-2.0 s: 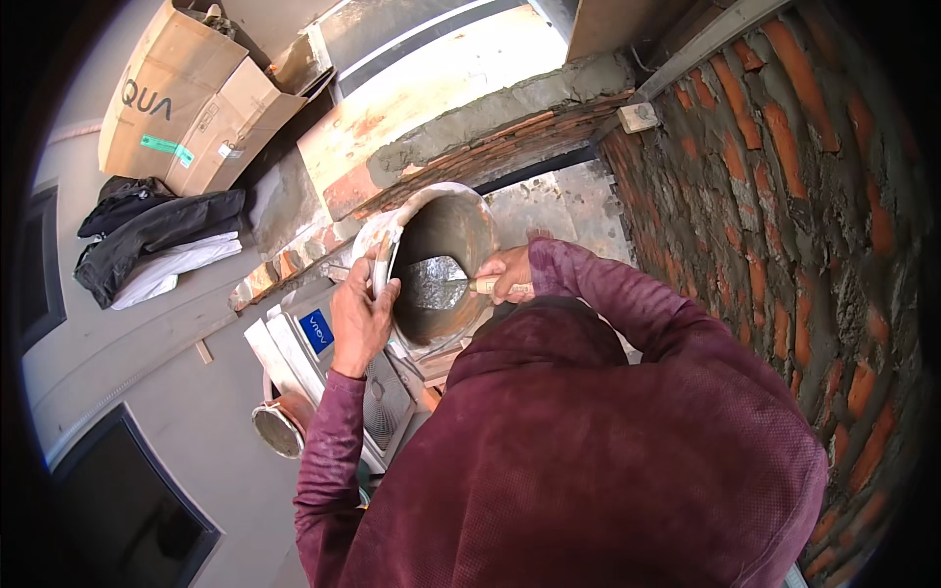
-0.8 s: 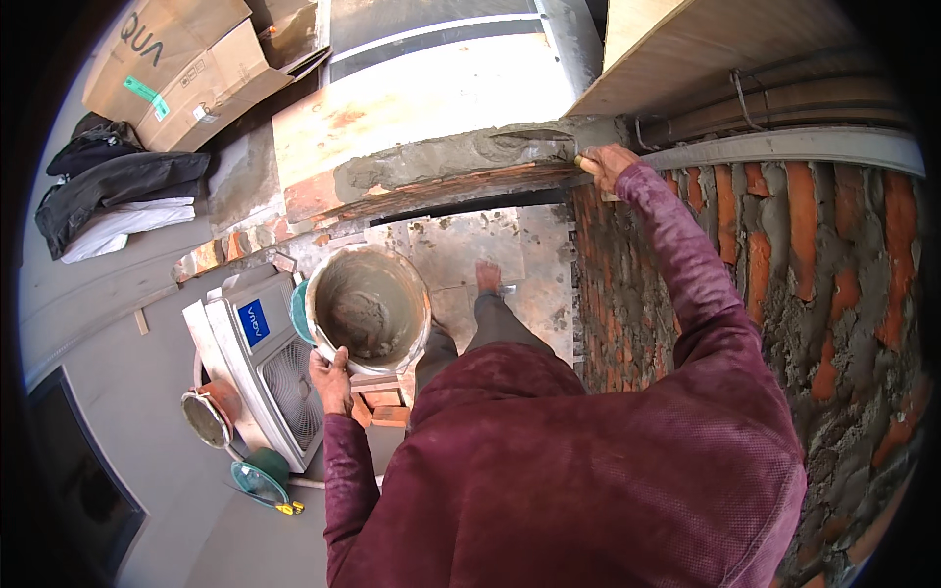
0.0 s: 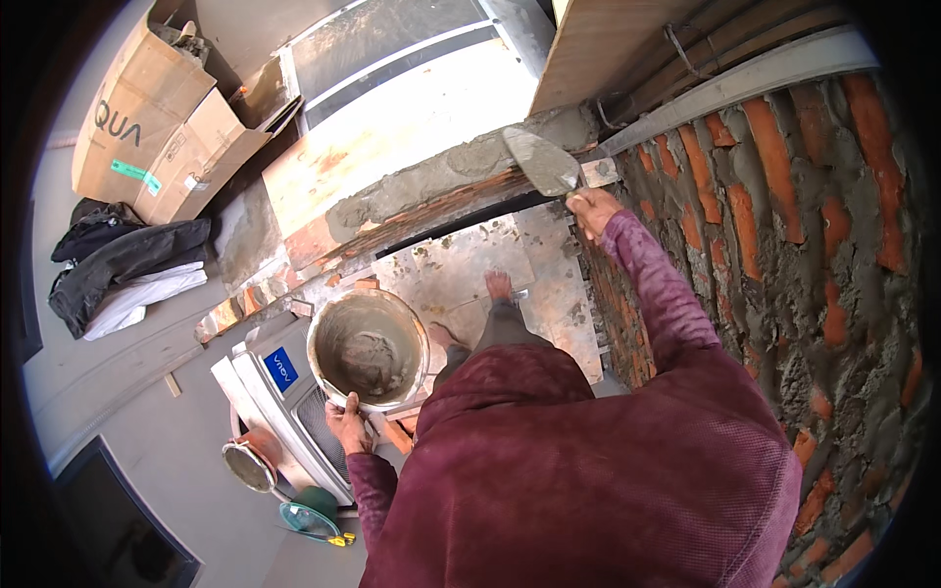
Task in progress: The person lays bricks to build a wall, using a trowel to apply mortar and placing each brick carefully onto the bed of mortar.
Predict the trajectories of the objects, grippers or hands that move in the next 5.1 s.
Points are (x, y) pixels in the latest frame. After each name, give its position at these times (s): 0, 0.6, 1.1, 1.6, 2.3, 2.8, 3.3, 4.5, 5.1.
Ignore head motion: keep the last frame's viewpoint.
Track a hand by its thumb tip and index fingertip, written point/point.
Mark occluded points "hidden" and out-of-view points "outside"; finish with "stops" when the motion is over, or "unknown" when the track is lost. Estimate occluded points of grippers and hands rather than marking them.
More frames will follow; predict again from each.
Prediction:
orange mortar bucket with whitish rim: (368, 348) (369, 339) (375, 357) (374, 382) (400, 347) (395, 319) (341, 333) (328, 358) (334, 338)
wooden-handled brick trowel: (547, 166) (559, 164) (503, 126) (429, 169) (562, 137) (460, 215) (358, 346) (326, 311) (374, 322)
left hand: (354, 395)/(346, 397) (352, 385)/(342, 388) (363, 399)/(356, 403) (371, 423)/(365, 426) (393, 384)/(386, 384) (371, 356)/(363, 353) (307, 375)/(303, 372) (294, 385)/(285, 388) (302, 330)/(285, 308)
right hand: (566, 202)/(570, 213) (579, 193)/(581, 205) (540, 150)/(540, 140) (469, 164)/(476, 159) (607, 130)/(606, 124) (531, 230)/(527, 216) (415, 347)/(387, 322) (386, 341)/(374, 320) (406, 336)/(386, 328)

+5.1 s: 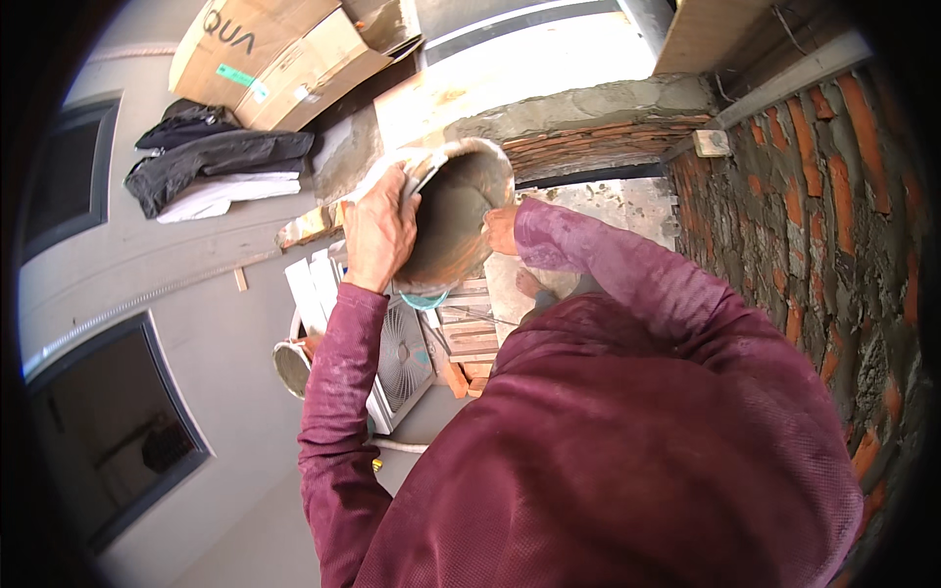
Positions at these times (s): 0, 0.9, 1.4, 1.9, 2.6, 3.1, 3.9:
orange mortar bucket with whitish rim: (445, 213) (476, 214) (465, 226) (457, 314) (428, 289) (421, 255) (399, 243)
wooden-handled brick trowel: (479, 228) (500, 202) (506, 121) (497, 140) (564, 138) (413, 225) (410, 268)
left hand: (415, 198)/(403, 173) (450, 257)/(449, 264) (449, 266)/(448, 272) (447, 352)/(444, 354) (410, 322)/(408, 326) (370, 273)/(363, 277) (335, 263)/(331, 264)
right hand: (508, 249)/(490, 237) (546, 204)/(542, 212) (552, 134)/(547, 125) (527, 159)/(540, 164) (599, 167)/(598, 153) (468, 234)/(450, 213) (475, 258)/(451, 243)

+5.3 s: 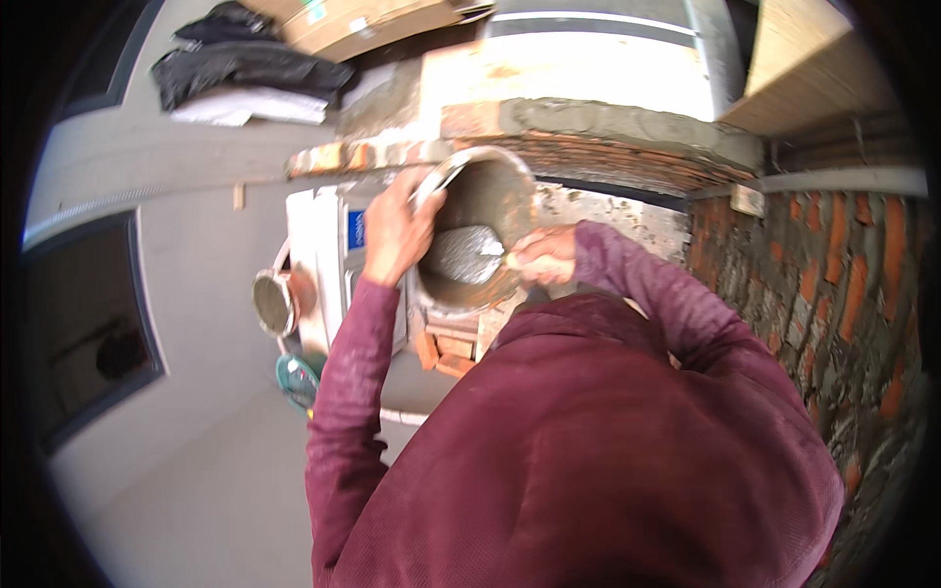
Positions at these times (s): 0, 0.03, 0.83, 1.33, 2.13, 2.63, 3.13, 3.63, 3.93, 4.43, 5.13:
orange mortar bucket with whitish rim: (470, 231) (471, 229) (356, 309) (244, 339) (279, 310) (279, 310) (279, 310) hidden hidden hidden hidden
wooden-handled brick trowel: (470, 254) (470, 258) (629, 129) (626, 165) (540, 269) (566, 275) (570, 254) (674, 269) (715, 266) (681, 309) (680, 317)
orange half brick: (474, 205) (474, 205) (474, 205) (474, 205) (474, 205) (478, 203) (509, 265) (600, 247) (662, 217) (748, 154) (754, 155)
left hand: (439, 194)/(429, 175) (436, 197)/(426, 179) (333, 352)/(338, 352) (257, 375)/(259, 370) (472, 238)/(451, 230) (496, 205)/(473, 218) (487, 279)/(516, 245) (581, 285)/(595, 213) (643, 236)/(678, 184) (729, 166)/(750, 138) (742, 173)/(753, 142)
right hand: (516, 258)/(507, 271) (519, 258)/(508, 272) (671, 177)/(666, 155) (631, 219)/(639, 212) (540, 309)/(548, 305) (559, 312)/(566, 309) (517, 286)/(536, 283) (592, 266)/(617, 267) (645, 248)/(663, 251) (635, 326)/(635, 328) (636, 344)/(639, 347)

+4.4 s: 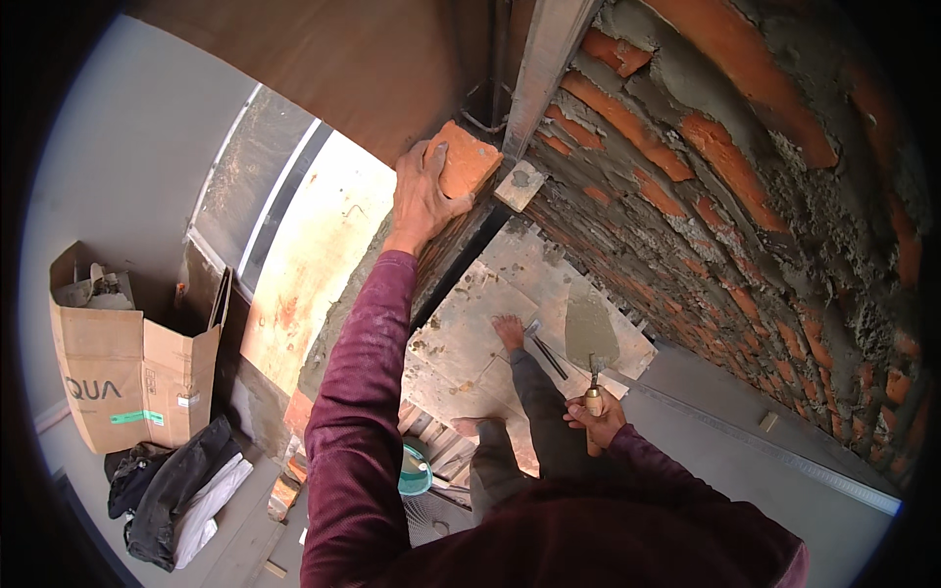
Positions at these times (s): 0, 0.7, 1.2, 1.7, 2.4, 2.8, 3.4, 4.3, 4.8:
wooden-handled brick trowel: (591, 338) (600, 336) (588, 353) (577, 364) (535, 160) (527, 157) (564, 149) (559, 43) (539, 65)
left hand: (465, 199)/(444, 147) (484, 180)/(451, 143) (476, 181)/(449, 153) (474, 174)/(445, 147) (476, 195)/(451, 167) (478, 191)/(453, 166) (479, 189)/(456, 161) (474, 190)/(459, 165) (475, 192)/(462, 170)
right hand: (574, 407)/(577, 401) (593, 407)/(599, 401) (578, 422)/(583, 417) (569, 427)/(576, 423) (548, 264)/(568, 233) (550, 253)/(568, 222) (560, 272)/(576, 239) (458, 132)/(474, 106) (463, 131)/(479, 109)

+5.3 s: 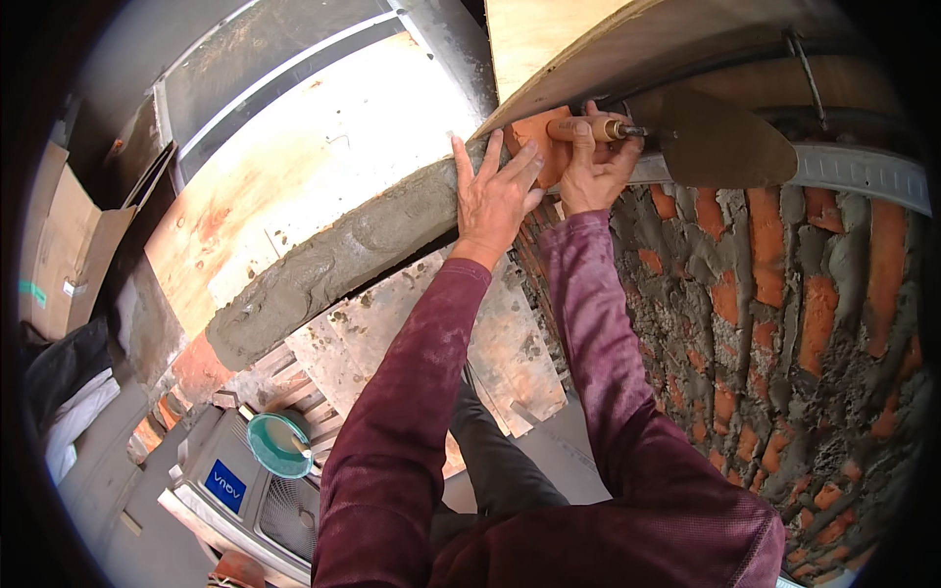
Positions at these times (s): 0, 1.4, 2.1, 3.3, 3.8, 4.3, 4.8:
wooden-handled brick trowel: (706, 138) (385, 403) (399, 440) (521, 386) (712, 317) (632, 140) (673, 153)
full-length orange brick: hidden (377, 507) (364, 530) (445, 197) stops
left hand: (540, 193)/(542, 162) (392, 511)/(383, 525) (370, 546)/(362, 530) (401, 262)/(418, 192) (400, 261)/(417, 192) (411, 259)/(430, 194) (414, 250)/(430, 190)
right hand: (582, 123)/(616, 116) (401, 428)/(412, 422) (423, 470)/(431, 468) (518, 430)/(520, 430) (598, 356)/(608, 334) (512, 174)/(530, 158) (528, 171)/(548, 153)

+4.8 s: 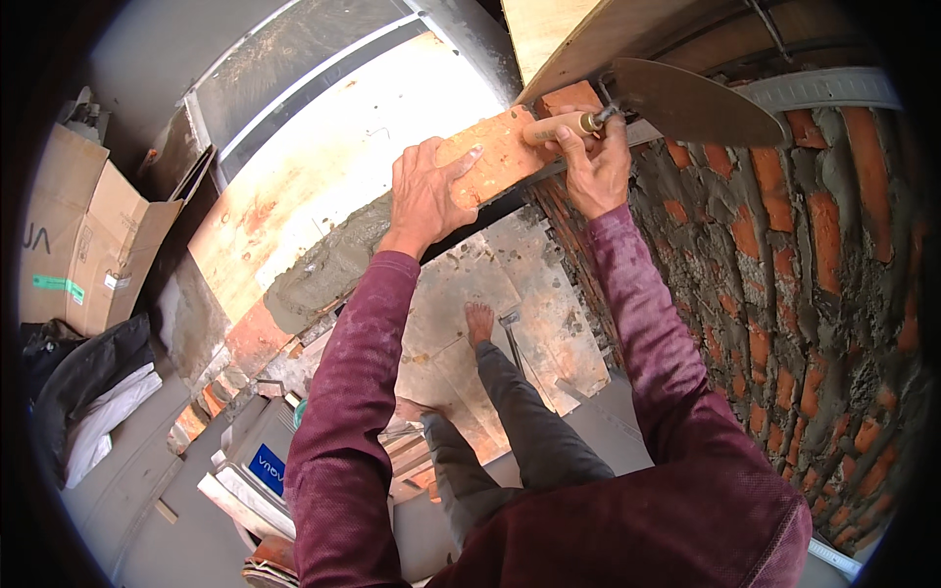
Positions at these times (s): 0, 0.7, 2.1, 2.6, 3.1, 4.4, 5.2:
wooden-handled brick trowel: (676, 103) (705, 139) (643, 168) (463, 94) (445, 131) (560, 179) (435, 242)
full-length orange brick: (490, 156) (472, 161) (459, 145) (455, 160) (453, 167) (460, 173) (490, 163)
left hand: (465, 206)/(477, 152) (434, 189)/(413, 160) (438, 201)/(414, 173) (499, 220)/(511, 179) (506, 222)/(510, 176) (407, 442)/(397, 423) (441, 194)/(460, 157)
right hand: (560, 126)/(574, 112) (534, 132)/(556, 109) (516, 175)/(535, 156) (518, 115)/(522, 103) (508, 122)/(495, 115) (580, 302)/(583, 277) (437, 268)/(411, 282)

